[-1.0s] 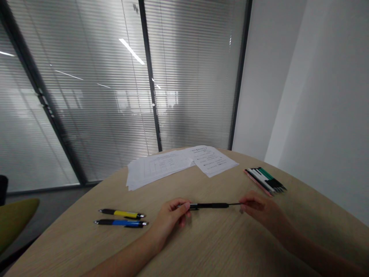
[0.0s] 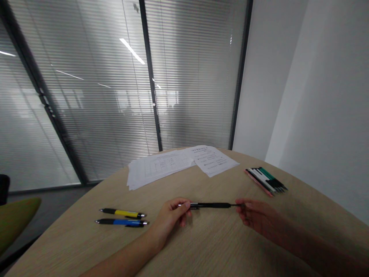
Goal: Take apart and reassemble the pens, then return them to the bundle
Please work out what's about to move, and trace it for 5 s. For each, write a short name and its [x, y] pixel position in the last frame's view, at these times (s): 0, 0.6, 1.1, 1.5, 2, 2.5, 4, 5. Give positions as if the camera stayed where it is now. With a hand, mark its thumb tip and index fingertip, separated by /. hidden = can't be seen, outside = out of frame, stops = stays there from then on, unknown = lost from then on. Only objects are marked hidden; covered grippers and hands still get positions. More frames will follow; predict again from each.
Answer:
black pen barrel: [203, 205] [202, 204] [198, 200] [199, 200] [200, 201] [211, 216] [182, 229] [183, 232]
small pen spring: hidden hidden hidden hidden hidden [246, 200] [236, 220] [236, 215]
thin ink refill: [235, 205] [234, 202] [233, 198] [233, 197] [233, 201] [239, 203] [211, 226] [212, 231]
black rubber pen grip: [223, 205] [221, 203] [216, 197] [217, 200] [218, 200] [228, 209] [201, 227] [202, 231]
left hand: [193, 203]/[193, 208] [192, 201]/[192, 207] [186, 198]/[187, 205] [187, 199]/[187, 205] [187, 200]/[188, 205] [203, 230]/[205, 222] [201, 233]/[200, 231] [199, 238]/[202, 236]
right hand: [245, 206]/[237, 205] [248, 202]/[243, 203] [252, 198]/[247, 197] [250, 199]/[246, 198] [250, 202]/[244, 202] [252, 200]/[245, 199] [242, 219]/[237, 222] [241, 218]/[235, 218]

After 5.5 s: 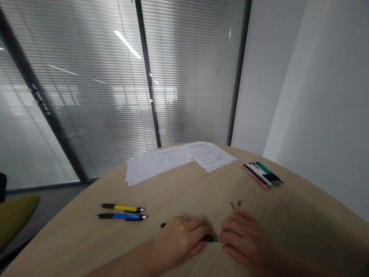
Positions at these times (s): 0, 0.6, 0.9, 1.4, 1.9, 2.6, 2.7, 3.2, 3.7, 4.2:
black pen barrel: [187, 232] [187, 231] [188, 232] [184, 220] [178, 209] [192, 226] [201, 239] [206, 233] [195, 206] [193, 205]
thin ink refill: [217, 241] [217, 238] [217, 240] [221, 213] [232, 208] stops
black rubber pen grip: [208, 238] [207, 235] [208, 236] [202, 216] [194, 204] [210, 229] [221, 244] [232, 233] [233, 202] [231, 206]
left hand: [206, 243]/[207, 239] [205, 241]/[206, 236] [205, 242]/[206, 238] [194, 224]/[205, 211] [187, 206]/[194, 200] [202, 230]/[206, 229] [209, 241]/[213, 240] [206, 235]/[210, 233] [191, 211]/[194, 207] [191, 210]/[195, 206]
right hand: [224, 243]/[222, 245] [227, 239]/[225, 247] [226, 239]/[223, 248] [243, 209]/[241, 216] [247, 216]/[249, 223] [235, 232]/[225, 227] [232, 245]/[222, 238] [235, 234]/[232, 239] [239, 205]/[238, 205] [237, 205]/[230, 203]

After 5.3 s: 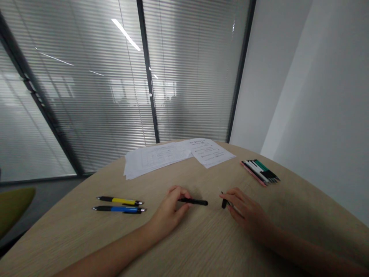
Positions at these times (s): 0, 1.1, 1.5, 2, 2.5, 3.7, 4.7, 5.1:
black pen barrel: [186, 200] [192, 202] [192, 202] [185, 196] [186, 196] [195, 205] [192, 201] [194, 204]
thin ink refill: hidden [229, 206] [230, 204] [231, 195] [228, 205] [219, 200] [215, 195] [217, 199]
black rubber pen grip: [224, 203] [224, 203] [224, 203] [224, 203] [224, 203] [224, 203] [234, 191] [231, 198]
left hand: [187, 204]/[188, 201] [189, 206]/[193, 204] [189, 206]/[194, 203] [182, 199]/[187, 197] [182, 199]/[187, 197] [192, 209]/[197, 206] stops
right hand: [232, 205]/[220, 198] [248, 215]/[244, 221] [251, 211]/[246, 215] [251, 201]/[251, 207] [251, 209]/[249, 216] [236, 205]/[223, 198] [241, 195]/[239, 193] [240, 201]/[237, 200]

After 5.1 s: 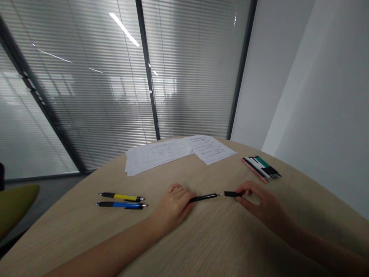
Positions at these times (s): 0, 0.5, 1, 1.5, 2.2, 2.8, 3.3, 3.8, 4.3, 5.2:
black pen barrel: [195, 199] [196, 202] [199, 205] [200, 205] [208, 220] [197, 203] [197, 203] [198, 203] stops
small pen spring: [234, 197] [234, 197] [234, 197] [234, 197] [234, 197] [234, 197] [231, 200] [229, 202] stops
thin ink refill: [219, 195] [220, 201] hidden hidden [238, 225] [223, 201] stops
black rubber pen grip: [232, 194] [229, 201] [228, 203] [228, 205] [227, 223] [213, 202] [213, 202] [214, 202] stops
left hand: [192, 202]/[196, 200] [193, 205]/[198, 203] [192, 207]/[199, 204] [194, 206]/[199, 205] [204, 220]/[210, 221] [194, 204]/[197, 202] [194, 205]/[197, 204] [194, 205]/[198, 204] [196, 208]/[201, 206] [196, 207]/[200, 206]
right hand: [241, 197]/[238, 195] [238, 202]/[234, 201] [235, 205]/[232, 204] [236, 205]/[233, 205] [231, 225]/[223, 225] [239, 199]/[233, 195] [236, 199]/[233, 203] [235, 202]/[233, 206] [233, 205]/[230, 208] [236, 203]/[230, 204]

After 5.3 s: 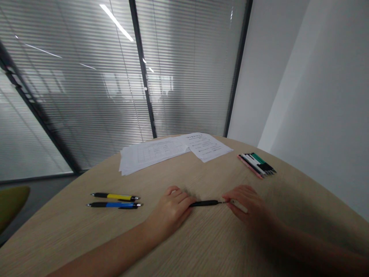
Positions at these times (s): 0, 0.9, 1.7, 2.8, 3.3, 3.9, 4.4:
black pen barrel: [195, 204] [194, 201] [196, 203] [200, 208] [199, 205] [202, 211] [202, 212]
metal pen tip cone: hidden hidden [226, 198] hidden [224, 201] [227, 211] [226, 212]
thin ink refill: [220, 202] [218, 194] [220, 198] hidden hidden hidden hidden
black rubber pen grip: [212, 202] [210, 196] [212, 199] [216, 206] [216, 203] [218, 211] [218, 212]
left hand: [192, 206]/[197, 205] [190, 205]/[195, 201] [193, 207]/[197, 204] [194, 210]/[200, 208] [194, 209]/[199, 207] [195, 213]/[202, 211] [196, 214]/[202, 211]
right hand: [231, 201]/[224, 201] [235, 188]/[231, 186] [227, 200]/[223, 198] [225, 205]/[227, 215] [226, 208]/[218, 198] [228, 208]/[224, 213] [226, 211]/[227, 218]

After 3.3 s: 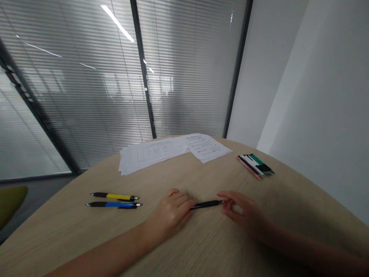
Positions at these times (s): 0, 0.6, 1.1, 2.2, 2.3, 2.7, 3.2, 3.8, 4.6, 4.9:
black pen barrel: [198, 205] [201, 212] [200, 212] [200, 212] [200, 211] [201, 214] [213, 241] [225, 198] [252, 192] [262, 194]
metal pen tip cone: [223, 202] [226, 212] [225, 212] [226, 211] hidden hidden hidden hidden hidden hidden
black rubber pen grip: [214, 203] [217, 212] [217, 212] [217, 211] [217, 212] [217, 215] [230, 246] [242, 212] [254, 212] [259, 212]
left hand: [193, 209]/[198, 207] [194, 214]/[201, 211] [195, 214]/[201, 212] [194, 214]/[200, 211] [195, 213]/[200, 210] [193, 214]/[200, 212] [203, 248]/[208, 240] [189, 204]/[191, 188] [196, 212]/[195, 188] [197, 216]/[194, 191]
right hand: [224, 208]/[216, 199] [227, 208]/[222, 213] [225, 211]/[225, 218] [223, 211]/[225, 216] [223, 212]/[226, 219] [226, 216]/[229, 224] [215, 253]/[211, 243] [221, 202]/[217, 199] [251, 165]/[251, 183] [264, 159]/[273, 186]

